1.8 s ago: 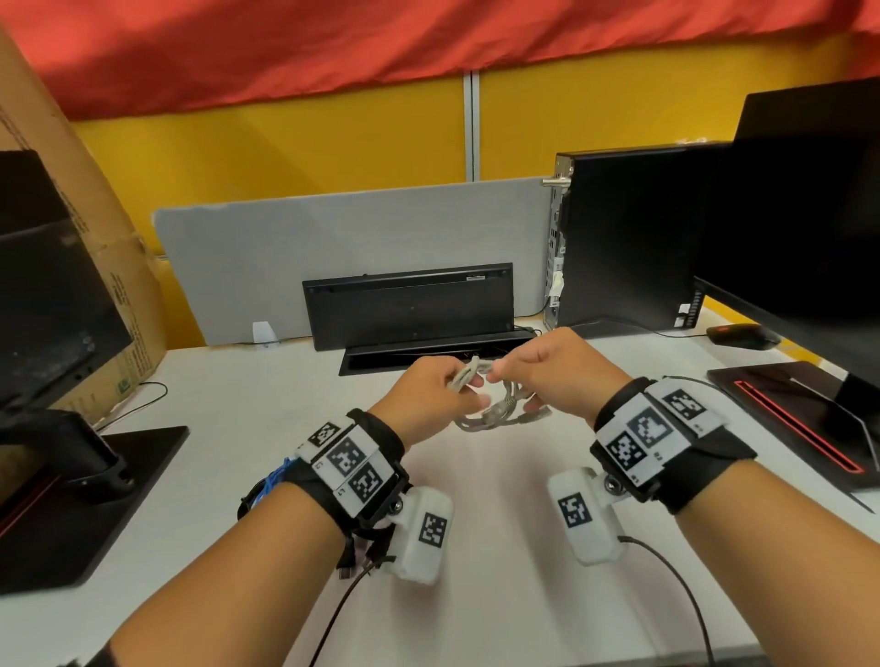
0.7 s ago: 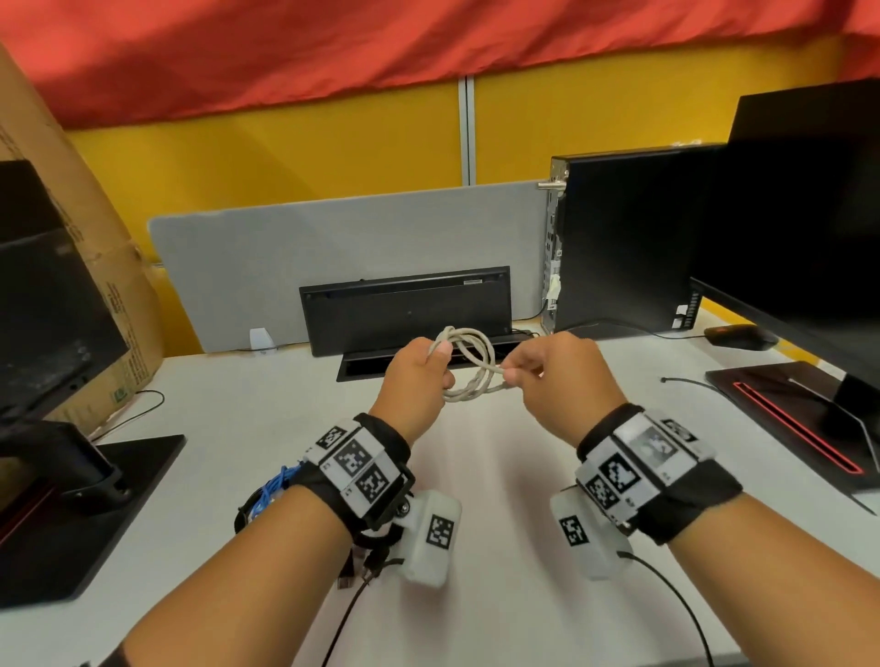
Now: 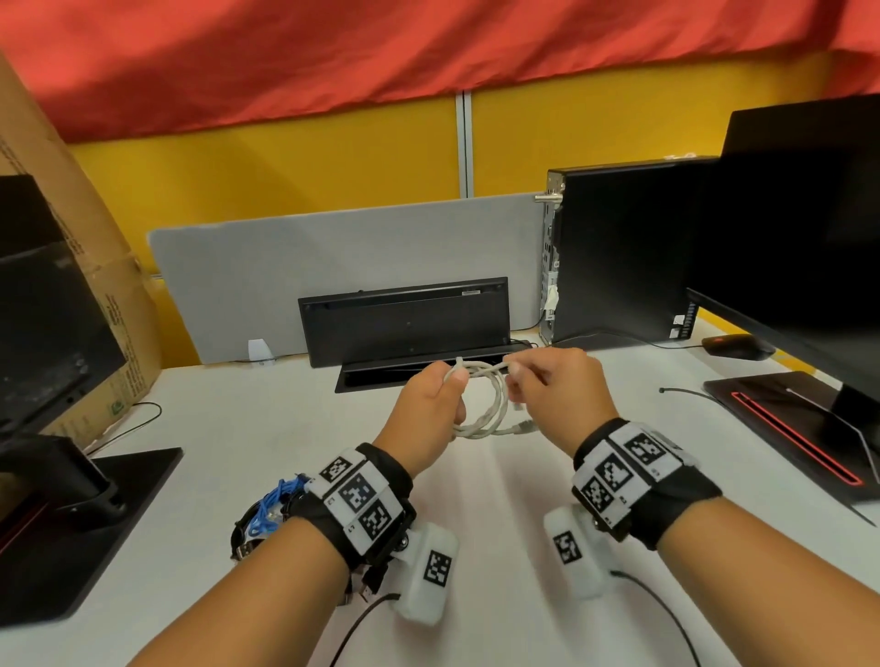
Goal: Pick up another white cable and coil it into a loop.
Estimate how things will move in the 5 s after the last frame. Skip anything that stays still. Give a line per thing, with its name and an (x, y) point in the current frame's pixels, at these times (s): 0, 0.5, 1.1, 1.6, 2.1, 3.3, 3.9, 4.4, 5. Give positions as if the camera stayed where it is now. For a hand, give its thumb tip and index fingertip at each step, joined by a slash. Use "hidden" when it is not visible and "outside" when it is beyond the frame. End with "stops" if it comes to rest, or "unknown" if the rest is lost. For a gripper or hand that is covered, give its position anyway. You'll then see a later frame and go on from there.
grey-white coiled cable: (481, 400) (482, 392) (477, 397) (488, 406) (479, 401) (558, 415) (543, 415) (530, 417) (460, 383)
black zip tie: (696, 393) (696, 393) (696, 393) (696, 393) (696, 393) (696, 393) (681, 383) (618, 416) (563, 334)
left hand: (460, 365)/(464, 394) (463, 368)/(473, 391) (458, 379)/(472, 393) (470, 378)/(484, 398) (463, 373)/(476, 395) (552, 397)/(553, 412) (537, 397)/(540, 410) (517, 401)/(527, 408) (453, 374)/(462, 387)
right hand: (519, 360)/(504, 376) (493, 384)/(489, 390) (479, 372)/(486, 394) (478, 377)/(477, 365) (484, 412)/(469, 377) (715, 418)/(707, 405) (699, 408)/(705, 401) (659, 349)/(675, 357) (650, 294)/(647, 312)

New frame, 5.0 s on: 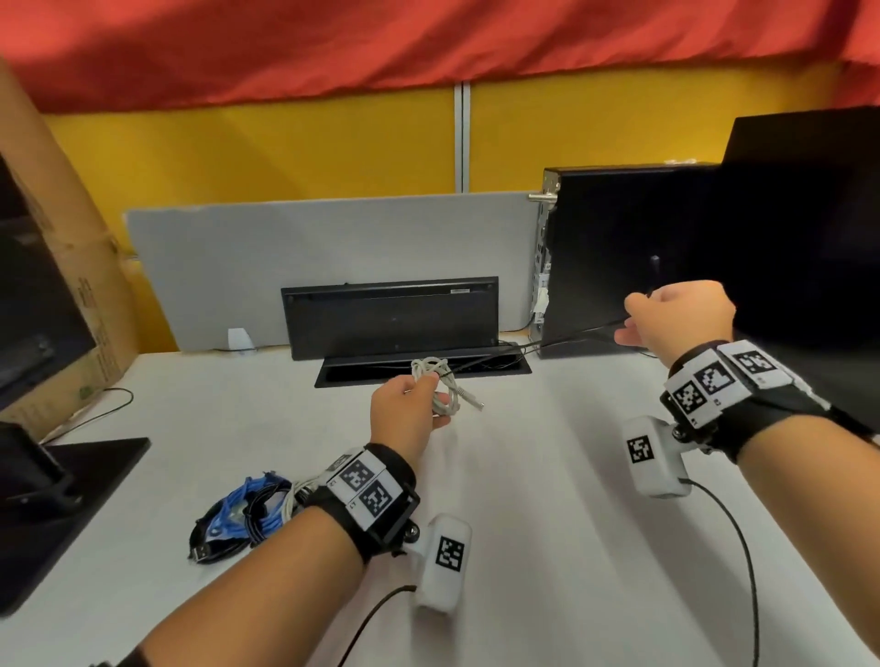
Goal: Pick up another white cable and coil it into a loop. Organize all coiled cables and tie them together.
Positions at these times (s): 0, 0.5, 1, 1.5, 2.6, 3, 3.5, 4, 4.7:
grey-white coiled cable: (437, 386) (457, 371) (447, 424) (454, 442) (465, 493) (483, 491) (456, 482) (444, 462) (454, 466)
black zip tie: (543, 342) (500, 364) (450, 408) (417, 364) (390, 450) (414, 444) (361, 400) (393, 443) (413, 409)
black coiled USB cable: (311, 492) (311, 492) hidden hidden (342, 510) (364, 429) (415, 449) (407, 469) (423, 482)
left hand: (431, 376)/(440, 390) (453, 361)/(463, 376) (424, 383)/(427, 372) (429, 398)/(436, 401) (350, 472)/(324, 475) (362, 383)/(359, 404) (431, 421)/(429, 424) (389, 394)/(398, 404) (427, 403)/(401, 377)
right hand: (639, 303)/(635, 322) (542, 345)/(538, 363) (484, 402)/(475, 412) (451, 387)/(440, 376) (441, 450)/(437, 465) (462, 449)/(458, 462) (429, 433)/(433, 457) (443, 410)/(448, 431) (430, 390)/(420, 386)

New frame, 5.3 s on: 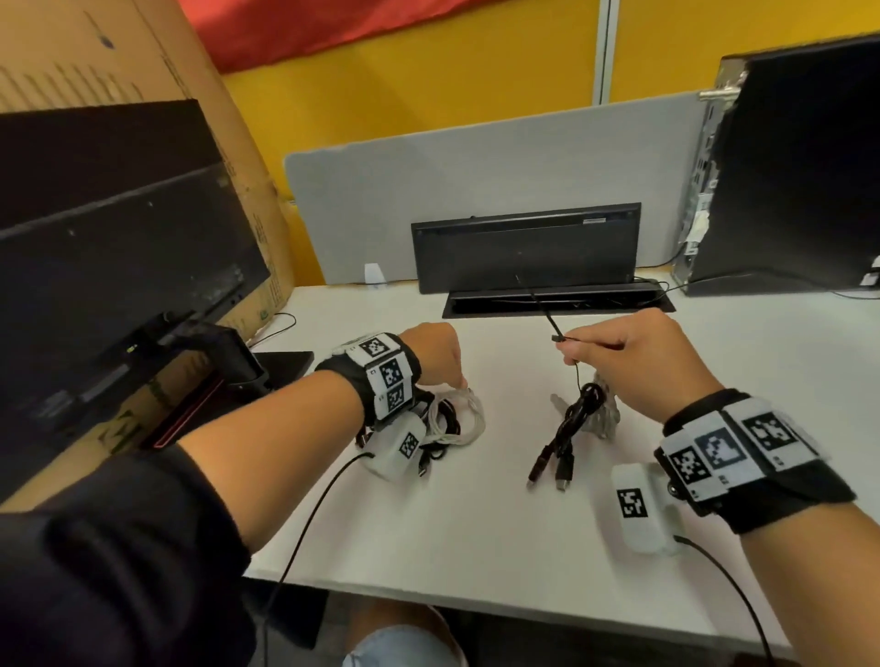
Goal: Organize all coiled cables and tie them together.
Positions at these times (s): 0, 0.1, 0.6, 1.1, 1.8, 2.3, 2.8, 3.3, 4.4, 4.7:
grey-white coiled cable: (602, 415) (605, 420) (616, 424) (637, 435) (606, 415) (607, 410) (604, 409) (602, 416) (622, 436) (620, 442)
black zip tie: (558, 333) (554, 338) (557, 342) (581, 357) (538, 371) (561, 335) (567, 329) (554, 341) (555, 350) (543, 337)
black coiled USB cable: (571, 426) (570, 433) (574, 438) (589, 444) (569, 439) (566, 421) (580, 429) (576, 435) (591, 438) (589, 440)
white coiled cable: (459, 417) (459, 418) (489, 347) (559, 338) (553, 427) (560, 406) (569, 415) (554, 426) (573, 428) (576, 438)
thin black coiled cable: (443, 426) (443, 426) (443, 426) hidden hidden hidden hidden (442, 429) (534, 307) (575, 340)
left hand: (468, 382)/(452, 377) (463, 395)/(439, 388) (491, 330)/(483, 344) (562, 314)/(556, 324) (526, 316)/(508, 253) (565, 302)/(581, 305) (575, 310)/(587, 316) (448, 398)/(427, 380) (521, 308)/(505, 307) (562, 371)/(549, 364)
right hand: (564, 338)/(558, 353) (561, 346)/(553, 355) (564, 347)/(563, 364) (579, 352)/(585, 378) (577, 347)/(576, 361) (570, 323)/(566, 333) (571, 331)/(559, 332) (559, 348)/(556, 366) (561, 355)/(562, 379) (566, 356)/(576, 388)

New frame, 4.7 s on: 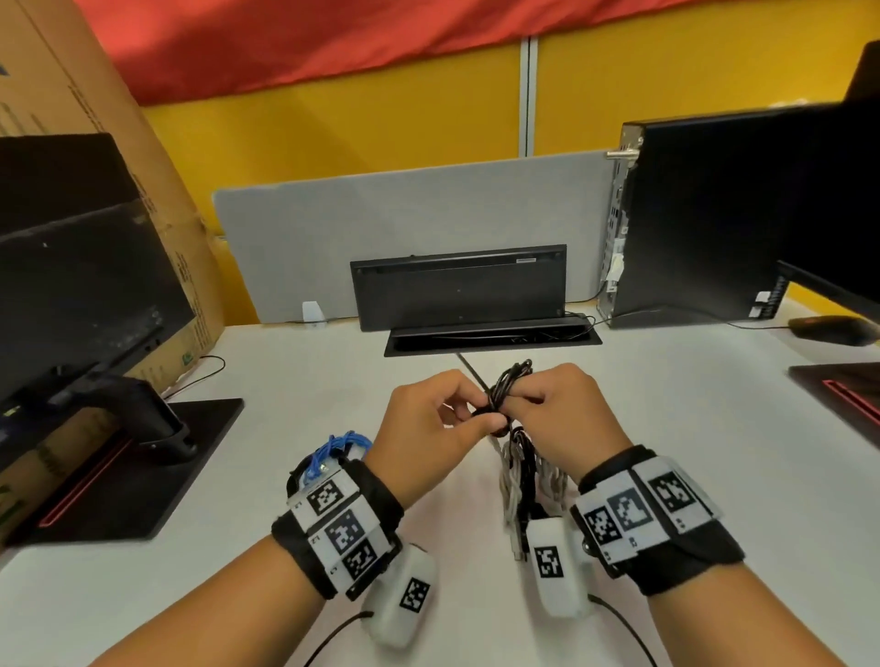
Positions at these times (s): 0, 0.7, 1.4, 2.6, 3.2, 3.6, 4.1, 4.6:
grey-white coiled cable: (555, 484) (544, 461) (564, 440) (527, 454) (522, 454) (535, 454) stops
black zip tie: (478, 381) (479, 386) (482, 414) (491, 377) (481, 379) (495, 378) (512, 386) (473, 364)
black coiled USB cable: (527, 484) (518, 475) (541, 473) (516, 471) (514, 470) (530, 471) stops
white coiled cable: (512, 488) (503, 475) (530, 479) (504, 487) (504, 491) (520, 492) stops
thin black coiled cable: (506, 388) (504, 386) (510, 430) (482, 440) (474, 447) (490, 450) (497, 453) (494, 460)
blue coiled cable: (334, 451) (334, 451) (334, 451) (334, 451) (329, 457) (427, 368) (496, 379) (493, 404)
left hand: (498, 415)/(486, 408) (468, 357)/(476, 370) (450, 348)/(450, 367) (382, 419)/(366, 417) (348, 421)/(336, 418) (434, 338)/(436, 354) (502, 383)/(493, 381) (474, 377)/(482, 376)
right hand: (502, 398)/(512, 432) (510, 392)/(518, 417) (528, 362)/(518, 364) (491, 380)/(484, 391) (487, 387)/(483, 405) (497, 381)/(499, 410) (501, 382)/(496, 411) (496, 384)/(489, 411)

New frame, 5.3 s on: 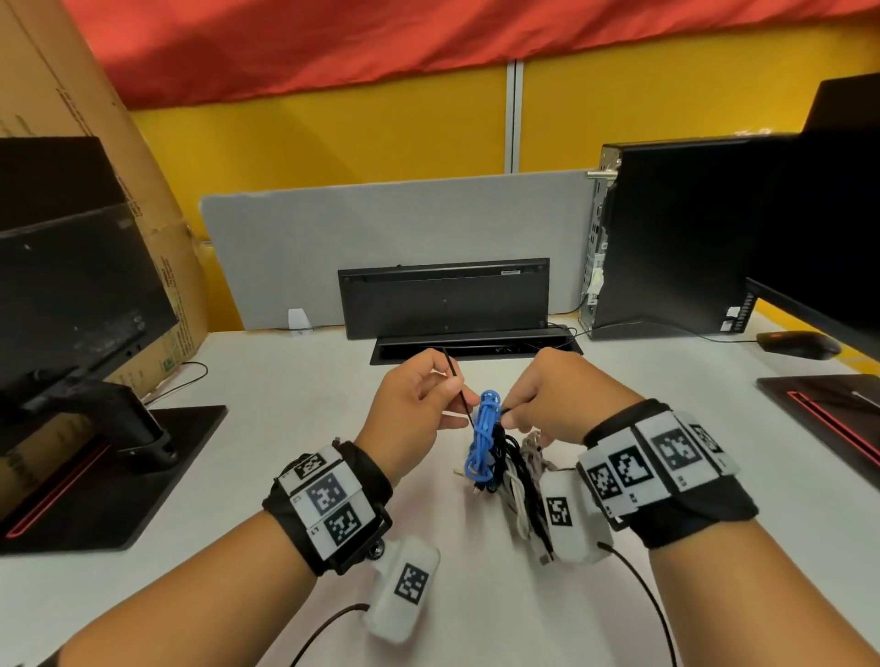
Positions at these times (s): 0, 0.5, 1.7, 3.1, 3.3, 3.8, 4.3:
grey-white coiled cable: (533, 457) (529, 448) (496, 459) (498, 455) (499, 454) (505, 456) (504, 434)
black zip tie: (463, 400) (458, 397) (462, 386) (460, 401) (441, 373) (435, 394) (437, 386)
black coiled USB cable: (527, 488) (520, 466) (495, 488) (500, 482) (499, 479) (491, 490) (501, 466)
white coiled cable: (514, 495) (512, 479) (488, 503) hidden hidden (483, 504) (490, 477)
thin black coiled cable: (496, 461) (485, 441) (450, 445) hidden hidden hidden (468, 436)
blue coiled cable: (483, 437) (469, 465) (413, 497) (448, 483) (450, 484) (448, 483) (455, 466)
black coiled cable: (311, 485) (311, 485) (311, 485) (449, 398) (450, 403) (452, 426) (429, 455)
left hand: (448, 379)/(458, 387) (446, 373)/(455, 381) (340, 422)/(332, 415) (448, 370)/(460, 367) (441, 379)/(430, 353) (428, 370)/(436, 376) (440, 367)/(451, 370)
right hand: (504, 414)/(499, 418) (502, 383)/(495, 388) (462, 388)/(458, 405) (458, 395)/(463, 424) (452, 392)/(452, 414) (480, 407)/(495, 427) (487, 359)/(477, 364)

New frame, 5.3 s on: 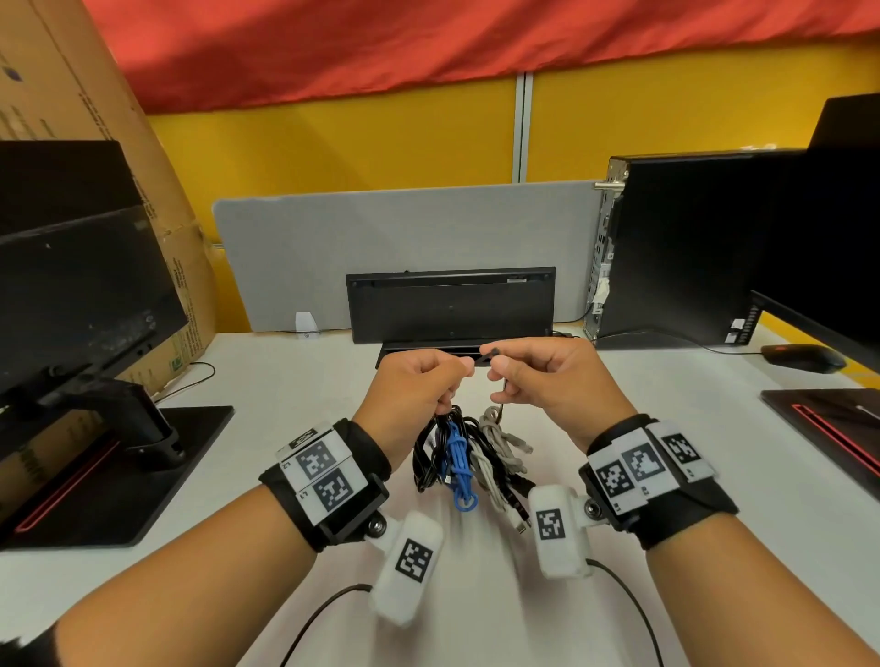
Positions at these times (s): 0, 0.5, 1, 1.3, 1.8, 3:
grey-white coiled cable: (503, 439) (506, 452) (493, 460) (492, 452) (519, 403) (518, 402)
black zip tie: (495, 385) (495, 395) (492, 407) (485, 394) (495, 347) (488, 347)
black coiled USB cable: (499, 474) (497, 481) (477, 494) (482, 480) (518, 430) (504, 437)
white coiled cable: (488, 481) (489, 491) (464, 498) (472, 489) (509, 437) (496, 445)
blue coiled cable: (459, 465) (465, 477) (444, 468) (449, 470) (484, 423) (471, 426)
black coiled cable: (430, 454) (435, 463) (429, 453) (430, 455) (460, 409) (456, 411)
left hand: (465, 360)/(475, 378) (473, 370)/(480, 366) (472, 366)/(485, 368) (469, 367)/(479, 367) (477, 340)/(485, 338) (471, 378)/(474, 376)
right hand: (499, 363)/(483, 350) (483, 382)/(488, 374) (480, 357)/(484, 381) (481, 365)/(484, 384) (493, 307)/(495, 325) (508, 268)/(506, 288)

